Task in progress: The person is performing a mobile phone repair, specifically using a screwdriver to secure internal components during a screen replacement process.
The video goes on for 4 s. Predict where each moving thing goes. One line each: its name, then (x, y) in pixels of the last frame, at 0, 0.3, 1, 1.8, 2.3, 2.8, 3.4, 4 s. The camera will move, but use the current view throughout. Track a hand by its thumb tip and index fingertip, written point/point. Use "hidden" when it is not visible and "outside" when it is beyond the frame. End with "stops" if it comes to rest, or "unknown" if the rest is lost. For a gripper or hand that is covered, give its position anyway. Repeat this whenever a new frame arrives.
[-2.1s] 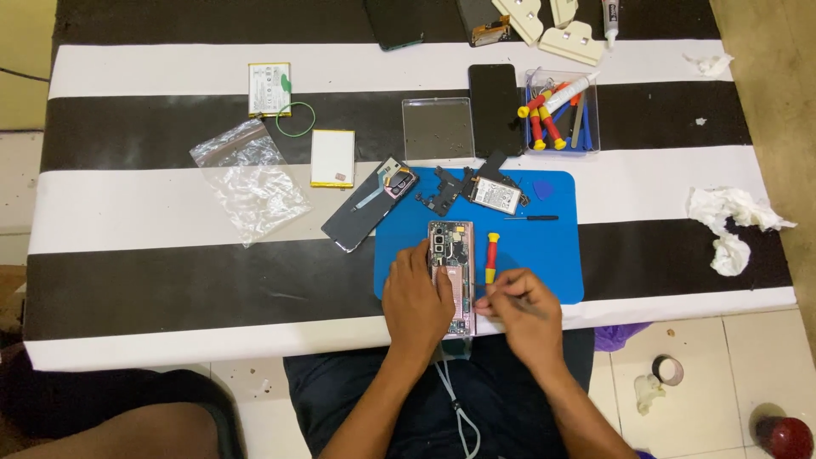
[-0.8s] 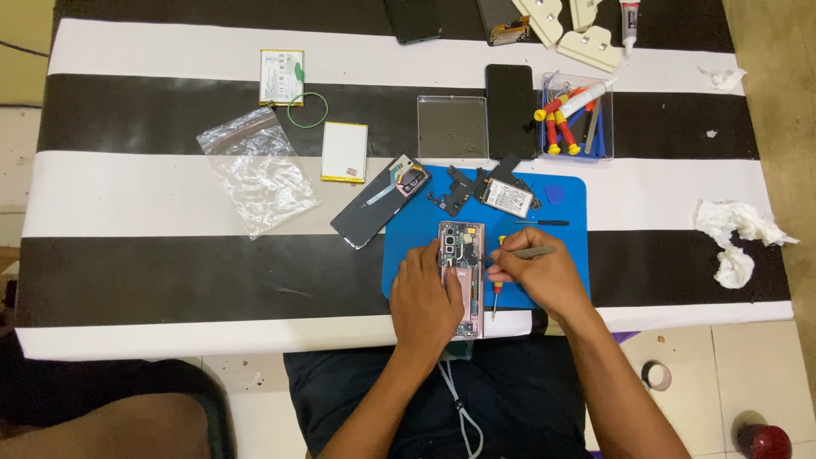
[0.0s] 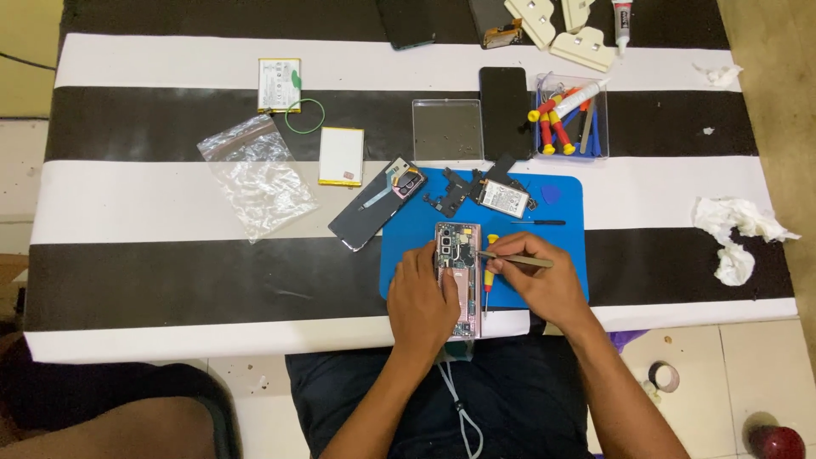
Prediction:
metal tweezers: (516, 259) (512, 258) (520, 257) (513, 235) stops
right hand: (495, 262)/(495, 254) (494, 266)/(492, 253) (498, 260)/(499, 251) (498, 243)/(500, 233) (488, 240)/(498, 238) (487, 236)/(492, 235) (487, 241)/(491, 239) (491, 244)/(491, 238)

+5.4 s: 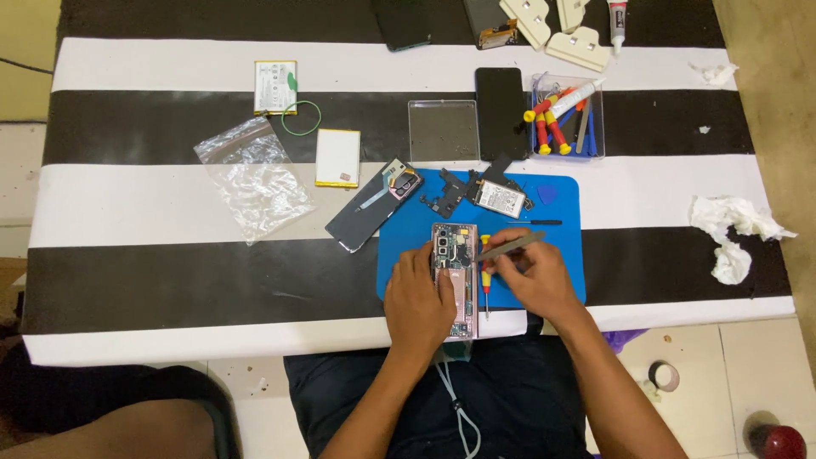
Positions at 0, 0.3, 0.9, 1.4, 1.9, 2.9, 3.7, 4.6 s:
metal tweezers: (510, 246) (507, 274) (520, 319) (508, 298) (421, 234) stops
small black screwdriver: (537, 222) (537, 222) (537, 222) (537, 222) (536, 223) (496, 256) (483, 256) (492, 242)
left hand: (441, 270)/(432, 245) (461, 285)/(456, 267) (488, 321)/(485, 314) (463, 302)/(470, 294) (390, 254)/(397, 245) (434, 256)/(412, 235) stops
right hand: (498, 255)/(489, 240) (493, 283)/(494, 270) (502, 320)/(488, 302) (486, 315)/(482, 294) (541, 226)/(545, 220) (495, 251)/(494, 250) (485, 248)/(484, 251) (493, 240)/(491, 243)

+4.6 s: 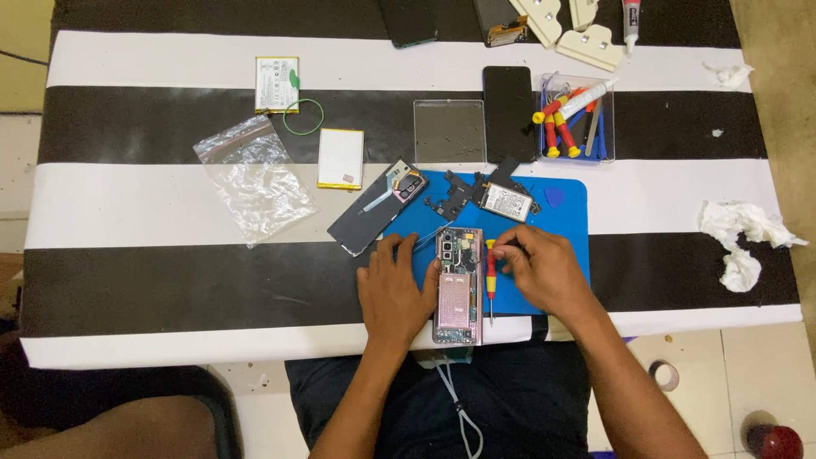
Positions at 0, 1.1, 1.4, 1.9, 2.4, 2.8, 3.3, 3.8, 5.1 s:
small black screwdriver: (497, 247) (502, 266) (500, 264) (482, 265) (500, 268) (508, 259) (496, 245) (489, 234) (497, 241)
left hand: (437, 259)/(414, 239) (436, 261)/(414, 239) (436, 260)/(414, 239) (437, 260)/(415, 239) (437, 260)/(414, 238) (437, 261)/(414, 237) (437, 261)/(413, 238) (437, 261)/(412, 237) (414, 256)/(412, 243)
right hand: (498, 245)/(496, 248) (510, 260)/(503, 260) (505, 257)/(498, 259) (496, 262)/(489, 264) (507, 262)/(503, 265) (511, 254)/(508, 256) (501, 237)/(499, 242) (491, 223)/(491, 229) (498, 231)/(500, 242)

